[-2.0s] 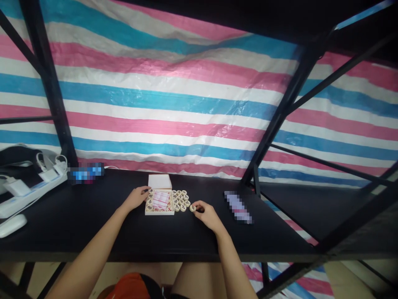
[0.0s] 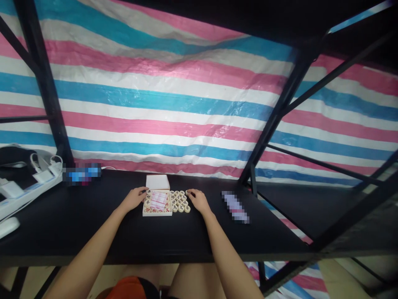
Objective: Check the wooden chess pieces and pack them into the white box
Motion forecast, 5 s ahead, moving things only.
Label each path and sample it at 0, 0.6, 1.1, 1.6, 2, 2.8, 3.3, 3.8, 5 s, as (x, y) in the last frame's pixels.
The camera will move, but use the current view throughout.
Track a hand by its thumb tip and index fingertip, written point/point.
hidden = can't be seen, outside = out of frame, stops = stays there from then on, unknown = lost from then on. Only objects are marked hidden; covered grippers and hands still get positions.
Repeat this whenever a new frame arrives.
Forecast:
black-marked wooden chess piece: hidden hidden (148, 201) (195, 192) (191, 198) stops
right hand: (190, 194)/(186, 193) (181, 196)/(177, 193) (147, 205)/(149, 202) (195, 192)/(194, 192) (192, 200)/(191, 198) (198, 202)/(190, 191) (196, 199)/(189, 193) (197, 198)/(190, 190) (150, 201)/(151, 195)

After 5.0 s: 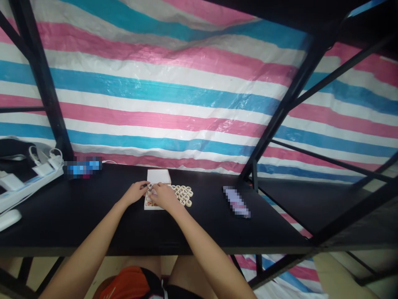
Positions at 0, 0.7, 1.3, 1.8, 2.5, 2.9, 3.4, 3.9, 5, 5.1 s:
folded paper chessboard: (161, 195) (161, 195) (161, 195) (161, 195) (161, 195) (161, 195) (161, 195) (157, 187) (163, 190) (163, 191)
black-marked wooden chess piece: (150, 192) (197, 199) (192, 198) stops
black-marked wooden chess piece: hidden (149, 186) (150, 188) (170, 193) (200, 200) (195, 204) stops
left hand: (149, 188)/(151, 184) (149, 187)/(151, 184) (152, 191)/(152, 190) (159, 191)/(160, 184) (154, 187)/(153, 189) (156, 193)/(152, 191) (156, 194)/(153, 193) (152, 182)/(153, 181) (158, 186)/(158, 184) (158, 187)/(157, 189)
right hand: (151, 195)/(152, 190) (198, 199)/(197, 201) (200, 202)/(193, 196) (176, 196)/(174, 190) (200, 198)/(200, 198) (200, 204)/(198, 205) (199, 206)/(196, 205) (199, 204)/(195, 202) (167, 189)/(166, 188) (167, 189)/(166, 189)

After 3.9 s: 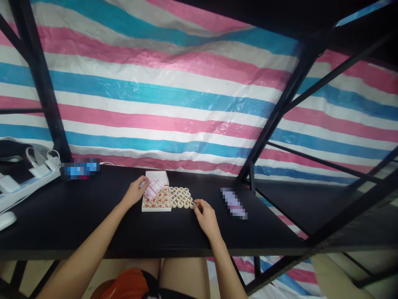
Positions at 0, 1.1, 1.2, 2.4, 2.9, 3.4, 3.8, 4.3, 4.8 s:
folded paper chessboard: (154, 189) (161, 191) (160, 192) (160, 190) (161, 190) (177, 174) (175, 180) stops
left hand: (150, 184)/(151, 183) (155, 188)/(156, 186) (156, 189)/(155, 190) (156, 191)/(155, 186) (152, 190)/(156, 189) (146, 186)/(150, 185) (146, 189)/(149, 190) (151, 191)/(148, 192) (149, 192)/(147, 189)
right hand: (196, 206)/(193, 204) (165, 191)/(163, 190) (165, 191)/(163, 191) (167, 191)/(165, 190) (173, 184)/(165, 187) (181, 177)/(179, 177) (181, 179)/(180, 178) (194, 189)/(191, 187) (193, 189)/(190, 187)

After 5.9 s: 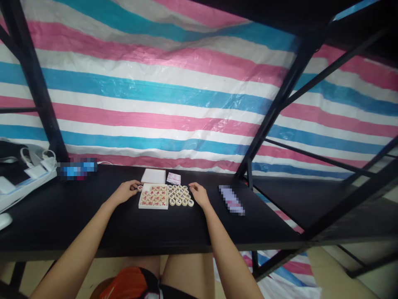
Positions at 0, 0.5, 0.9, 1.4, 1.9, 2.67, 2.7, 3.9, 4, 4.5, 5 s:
red-marked wooden chess piece: (145, 193) (145, 193) (145, 193) (145, 193) (145, 193) (141, 187) (139, 186) (139, 193) (138, 193) hidden hidden
left hand: (139, 190)/(141, 185) (143, 185)/(146, 182) (145, 187)/(148, 183) (143, 184)/(146, 181) (139, 190)/(140, 189) (142, 186)/(142, 184) (142, 188)/(143, 185) (141, 195)/(138, 195) (141, 194)/(138, 196) (148, 199)/(147, 197) (147, 198)/(146, 197)

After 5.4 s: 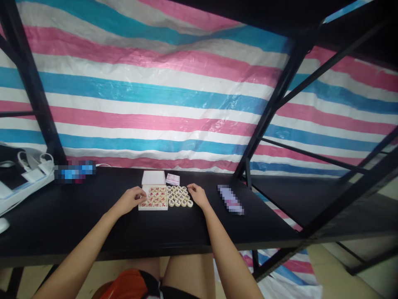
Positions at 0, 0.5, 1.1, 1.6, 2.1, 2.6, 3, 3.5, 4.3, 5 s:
red-marked wooden chess piece: (142, 197) (132, 199) (135, 200) stops
red-marked wooden chess piece: (143, 205) (143, 205) (143, 205) (143, 205) (140, 199) (137, 194) (134, 205) stops
red-marked wooden chess piece: hidden (152, 190) (152, 190) (152, 190) (152, 190) (152, 190) (152, 190) (152, 190) (151, 191) (133, 188)
left hand: (147, 198)/(146, 199) (135, 198)/(130, 200) (138, 201)/(136, 200) (140, 196)/(138, 198) unknown

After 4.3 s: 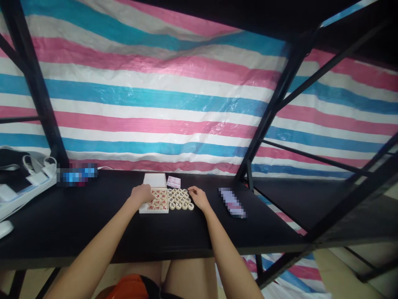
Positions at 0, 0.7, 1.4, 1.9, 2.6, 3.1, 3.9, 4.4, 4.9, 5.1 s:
red-marked wooden chess piece: (152, 194) (134, 190) stops
red-marked wooden chess piece: hidden (152, 202) (152, 202) (150, 197) (155, 224) (154, 226) (155, 224) (156, 225) (154, 228) (154, 236)
left hand: (153, 197)/(150, 194) (135, 192)/(133, 191) (129, 192)/(132, 190) (137, 190)/(140, 190) (151, 225)/(154, 223) (150, 227)/(153, 225) (153, 225)/(154, 227) (151, 228)/(155, 222) (149, 227)/(153, 227) (147, 226)/(152, 224)
right hand: (191, 192)/(188, 191) (191, 191)/(188, 191) (158, 190)/(157, 190) (151, 196)/(150, 195) (159, 228)/(155, 220) (159, 228)/(155, 223) (157, 225)/(156, 227) (160, 229)/(156, 228) (162, 227)/(156, 221) (161, 227)/(155, 226)

